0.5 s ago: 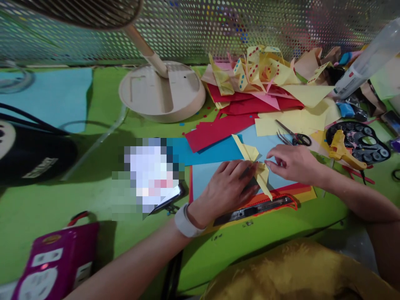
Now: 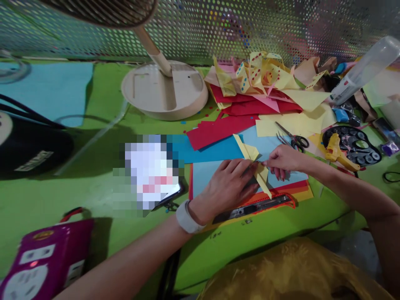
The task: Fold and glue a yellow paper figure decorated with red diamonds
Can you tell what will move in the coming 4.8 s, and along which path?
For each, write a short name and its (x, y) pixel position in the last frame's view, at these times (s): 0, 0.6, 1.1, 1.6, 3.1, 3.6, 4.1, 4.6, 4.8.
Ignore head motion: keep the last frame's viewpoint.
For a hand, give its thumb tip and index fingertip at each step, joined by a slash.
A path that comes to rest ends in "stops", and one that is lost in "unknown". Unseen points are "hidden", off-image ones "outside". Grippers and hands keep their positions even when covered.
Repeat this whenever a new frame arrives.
yellow folded paper figure: (256, 165) (257, 166) (257, 166) (257, 167) (257, 164) (254, 161) (255, 161) (249, 157) (248, 159)
left hand: (255, 183)/(256, 170) (254, 182)/(256, 168) (264, 185)/(257, 157) (262, 182)/(257, 157) (253, 167)/(249, 151) (247, 159)/(243, 169) (251, 159)/(247, 172) (251, 155)/(246, 163) (250, 159)/(246, 164)
right hand: (259, 167)/(272, 173) (262, 164)/(273, 172) (262, 165)/(272, 172) (256, 165)/(271, 172) (263, 166)/(266, 161) (263, 163)/(262, 159) (264, 162)/(263, 162) (266, 167)/(257, 163) (265, 181)/(246, 181)

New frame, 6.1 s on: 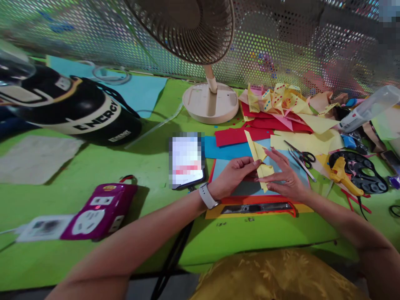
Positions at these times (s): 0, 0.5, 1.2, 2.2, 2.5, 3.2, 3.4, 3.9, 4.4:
left hand: (264, 162)/(257, 170) (264, 162)/(258, 170) (263, 161)/(257, 168) (262, 159)/(256, 168) (262, 159)/(258, 166) (262, 160)/(257, 167) (262, 160)/(258, 166) (262, 161)/(262, 164) (265, 168)/(262, 160)
right hand: (263, 186)/(257, 183) (262, 188)/(256, 182) (262, 179)/(261, 181) (263, 176)/(261, 179) (263, 173)/(266, 178) (262, 173)/(267, 179) stops

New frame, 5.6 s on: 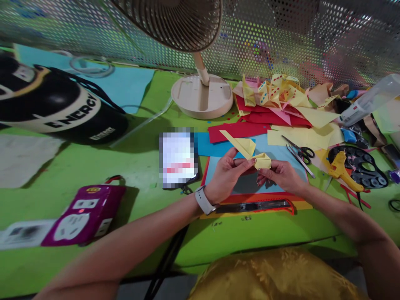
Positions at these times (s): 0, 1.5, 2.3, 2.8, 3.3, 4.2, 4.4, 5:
left hand: (256, 160)/(251, 148) (256, 161)/(259, 156) (253, 152)/(257, 155) (259, 159)/(257, 164) (260, 161)/(259, 165) (262, 165)/(256, 172) (262, 165)/(258, 171) (260, 167)/(260, 169)
right hand: (258, 170)/(258, 176) (294, 144)/(288, 149) (265, 167)/(267, 172) (265, 181)/(254, 178) (262, 175)/(258, 178) (264, 177)/(258, 177) (263, 177)/(259, 177) (262, 169)/(268, 172)

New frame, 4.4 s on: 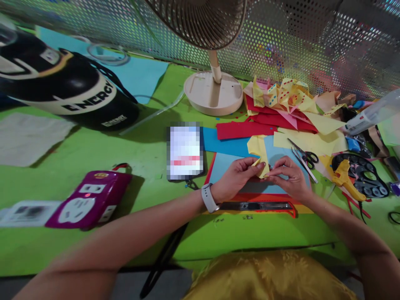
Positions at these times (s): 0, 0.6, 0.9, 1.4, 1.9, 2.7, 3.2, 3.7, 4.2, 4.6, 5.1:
yellow folded paper figure: (260, 155) (258, 155) (258, 155) (258, 155) (257, 156) (256, 154) (255, 155) (253, 158) (261, 159) (264, 160) (266, 161)
left hand: (268, 165)/(263, 172) (266, 168)/(265, 170) (266, 168)/(265, 169) (266, 167)/(266, 168) (270, 168)/(267, 170) (267, 167)/(266, 167) (267, 166)/(266, 166) (263, 162)/(265, 157) (256, 151)/(255, 148) (256, 150)/(253, 147) (259, 155)/(258, 152)
right hand: (268, 178)/(264, 177) (267, 170)/(272, 174) (268, 169)/(273, 173) (267, 169)/(272, 174) (266, 170)/(271, 174) (267, 170)/(269, 181) (265, 173)/(268, 181) (268, 170)/(271, 177) (275, 169)/(280, 174) (276, 171)/(275, 179) (280, 165)/(276, 170)

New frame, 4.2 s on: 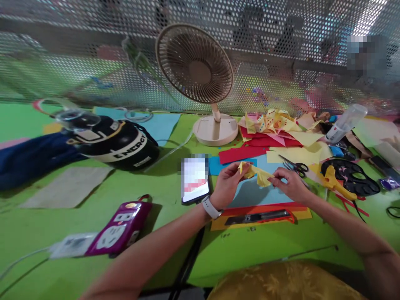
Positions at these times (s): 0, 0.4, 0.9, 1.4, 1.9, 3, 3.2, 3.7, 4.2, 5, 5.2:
yellow folded paper figure: (255, 172) (257, 173) (259, 173) (255, 180) (248, 180) (262, 181) (263, 181) (260, 177) stops
left hand: (249, 166)/(249, 165) (249, 165)/(248, 164) (252, 168)/(252, 168) (252, 169)/(251, 167) (260, 182)/(260, 193) (259, 183)/(245, 190) (257, 181)/(244, 189) (237, 155)/(240, 157) (242, 159)/(234, 172) (243, 176)/(235, 192) (241, 179)/(232, 195)
right hand: (268, 179)/(274, 184) (268, 180)/(270, 189) (271, 175)/(270, 181) (265, 185)/(264, 175) (268, 194)/(259, 173) (270, 174)/(267, 176) (268, 175)/(266, 175) (311, 146)/(305, 139) (332, 171)/(325, 168) (339, 191)/(338, 179) (338, 193)/(332, 182)

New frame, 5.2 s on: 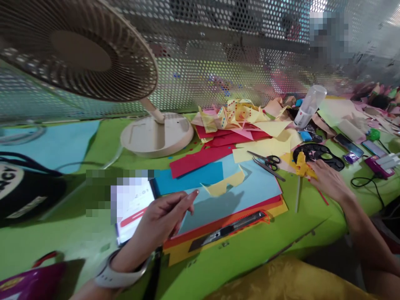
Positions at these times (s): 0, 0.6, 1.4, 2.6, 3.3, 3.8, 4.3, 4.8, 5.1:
yellow hot glue gun: (303, 167) (309, 166) (260, 178) (235, 195) stops
left hand: (197, 193)/(190, 215) (203, 198)/(207, 189) (209, 193)/(214, 191) (207, 191)/(214, 192) (209, 190)/(214, 186) stops
right hand: (311, 176)/(305, 167) (313, 169)/(311, 157) (259, 187)/(257, 181) (239, 203)/(241, 201) (240, 200)/(244, 198) (239, 201)/(245, 200) (239, 196)/(242, 196) (240, 201)/(243, 197) (241, 200)/(243, 197)

